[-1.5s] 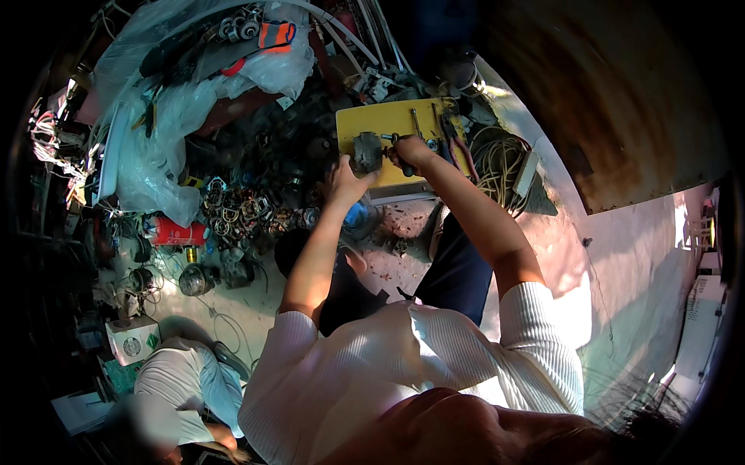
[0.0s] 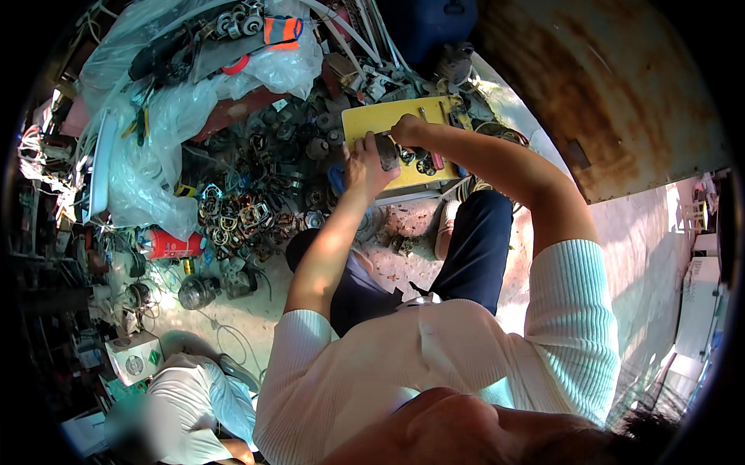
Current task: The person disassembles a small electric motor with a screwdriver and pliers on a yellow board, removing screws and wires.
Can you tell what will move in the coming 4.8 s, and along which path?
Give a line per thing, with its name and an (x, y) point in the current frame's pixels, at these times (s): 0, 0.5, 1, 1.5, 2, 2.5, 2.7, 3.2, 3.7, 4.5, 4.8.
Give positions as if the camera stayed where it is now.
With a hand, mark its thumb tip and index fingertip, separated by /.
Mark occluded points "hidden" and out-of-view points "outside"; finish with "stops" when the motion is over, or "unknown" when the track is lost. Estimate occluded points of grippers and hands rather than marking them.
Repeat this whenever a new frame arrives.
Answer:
right hand: (410, 147)/(410, 148) (397, 145)/(402, 147) (392, 144)/(398, 147) (398, 152)/(405, 149) (392, 132)/(393, 135) (397, 146)/(401, 151) (395, 142)/(402, 154) (395, 140)/(393, 133) (401, 148)/(403, 125) (391, 132)/(393, 134) (396, 152)/(396, 130)

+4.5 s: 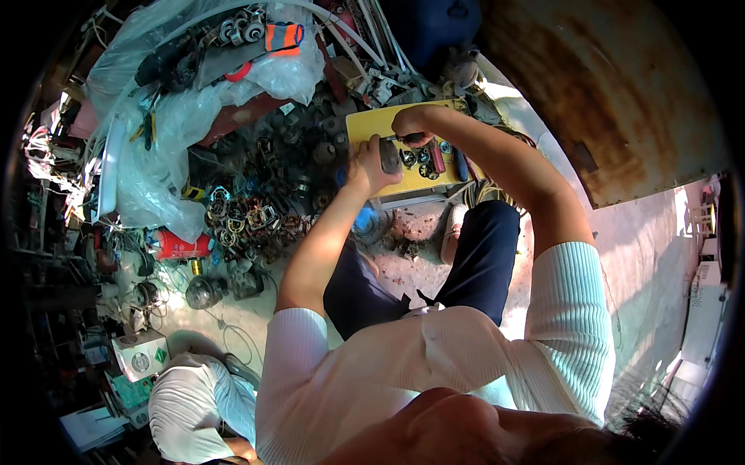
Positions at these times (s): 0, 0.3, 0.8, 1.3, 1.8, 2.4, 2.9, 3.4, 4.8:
small grey electric motor: (389, 156) (384, 152) (385, 155) (390, 154) (381, 137) (374, 151) (382, 163) (388, 152) (391, 157)
black-handled ratchet wrench: (409, 137) (397, 139) (407, 144) (404, 146) (401, 132) (406, 157) (404, 152) (413, 148) (422, 168)
left hand: (397, 174)/(374, 134) (398, 170)/(373, 134) (395, 172)/(372, 135) (399, 175)/(377, 137) (390, 156)/(375, 117) (387, 171)/(360, 126) (396, 181)/(369, 143) (392, 167)/(376, 132) (400, 178)/(378, 142)
right hand: (395, 136)/(397, 138) (400, 156)/(401, 134) (396, 134)/(396, 142) (406, 166)/(407, 136) (406, 146)/(405, 122) (415, 180)/(412, 151) (410, 157)/(405, 141) (405, 143)/(405, 154) (410, 167)/(410, 168)

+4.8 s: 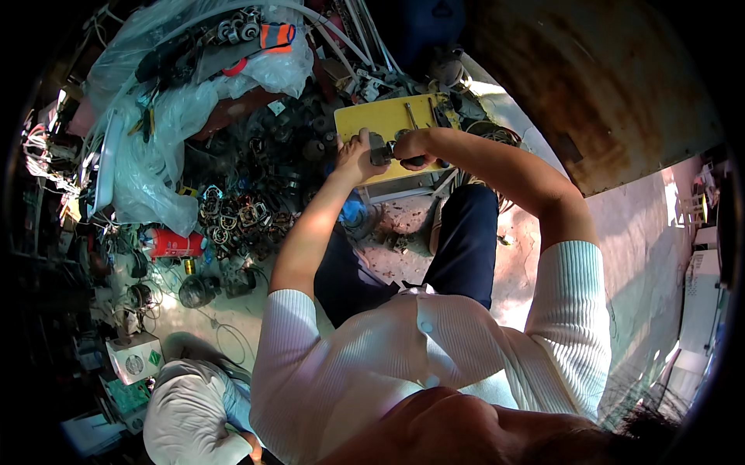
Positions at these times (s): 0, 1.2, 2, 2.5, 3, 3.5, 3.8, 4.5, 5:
right hand: (394, 156)/(395, 157) (395, 170)/(398, 167) (397, 172)/(401, 162) (399, 172)/(398, 145) (398, 170)/(397, 149) (395, 166)/(395, 154) (398, 186)/(404, 151) (399, 173)/(395, 156) (397, 179)/(398, 148)

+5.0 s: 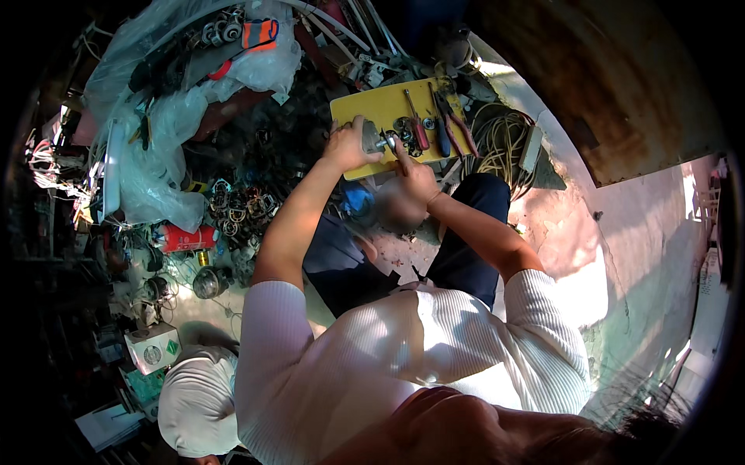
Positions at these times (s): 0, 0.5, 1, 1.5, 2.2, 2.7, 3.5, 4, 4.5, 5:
black-handled ratchet wrench: (395, 148) (397, 145) (402, 155) (399, 153) (401, 121) (398, 122) (398, 127) stops
right hand: (399, 170)/(398, 138) (398, 163)/(396, 147) (402, 162)/(399, 147) (400, 173)/(403, 145) (402, 128)/(398, 122) (385, 120)/(385, 123) (385, 124)/(385, 129) (383, 124)/(385, 128) (398, 136)/(394, 119) (384, 127)/(384, 130)

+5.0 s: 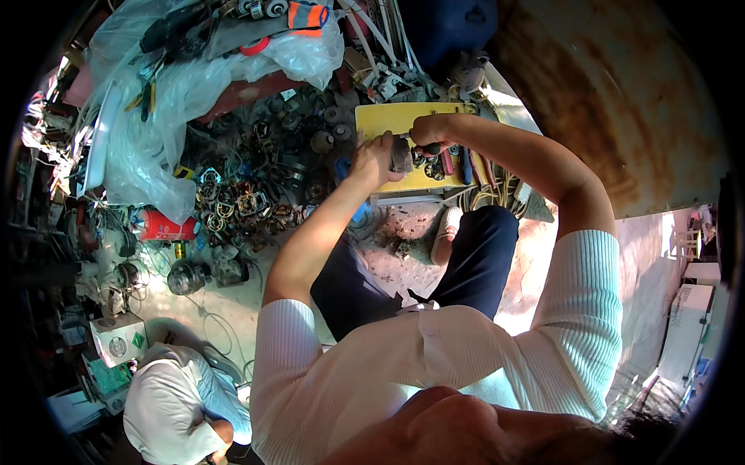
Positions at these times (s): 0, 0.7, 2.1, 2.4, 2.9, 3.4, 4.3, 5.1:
small grey electric motor: (400, 155) (398, 151) (392, 157) (390, 158) (387, 155) (377, 157) (380, 241) (376, 247)
black-handled ratchet wrench: (424, 148) (413, 143) (424, 135) (428, 131) (428, 140) (407, 143) stops
blue-handled screwdriver: (466, 159) (466, 159) (466, 159) (466, 159) (466, 159) (473, 140) (453, 248) (459, 248)
left hand: (401, 176)/(385, 135) (398, 171)/(386, 128) (394, 180)/(380, 138) (393, 178)/(376, 137) (387, 178)/(374, 136) (387, 179)/(369, 135) (385, 259)/(378, 219) (365, 261)/(375, 222)
right hand: (408, 142)/(407, 145) (414, 163)/(417, 135) (431, 146)/(423, 121) (433, 148)/(427, 118) (425, 135)/(427, 125) (443, 153)/(466, 147) (461, 250)/(457, 239) (459, 243)/(454, 231)

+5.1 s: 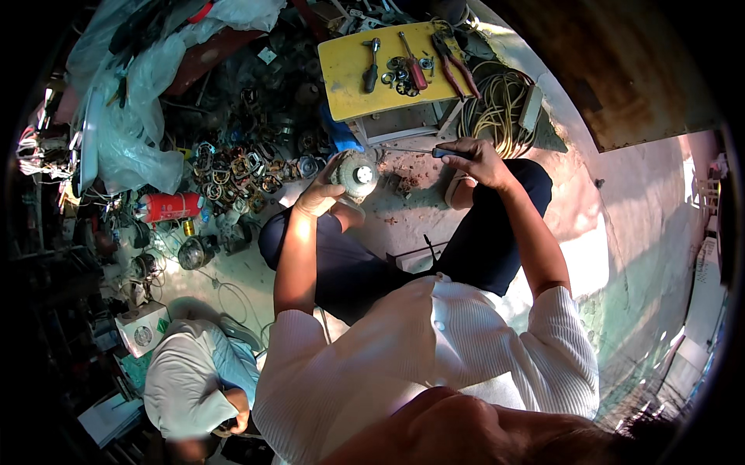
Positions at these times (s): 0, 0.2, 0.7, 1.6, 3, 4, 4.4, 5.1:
small grey electric motor: (355, 176) (357, 177) (362, 178) (376, 176) (364, 178) (350, 187) (360, 194) (372, 190)
blue-handled screwdriver: (430, 151) (428, 157) (430, 161) (438, 176) (429, 178) (430, 187) (435, 185) (437, 183)
left hand: (341, 189)/(353, 151) (339, 193)/(356, 153) (343, 191)/(363, 154) (367, 186)/(379, 157) (331, 175)/(369, 162) (312, 178)/(360, 160) (330, 196)/(368, 170) (347, 200)/(380, 169)
right hand: (447, 161)/(441, 149) (445, 166)/(438, 153) (448, 171)/(443, 156) (453, 190)/(448, 173) (446, 195)/(441, 175) (448, 201)/(444, 186) (456, 197)/(454, 182) (459, 195)/(456, 180)

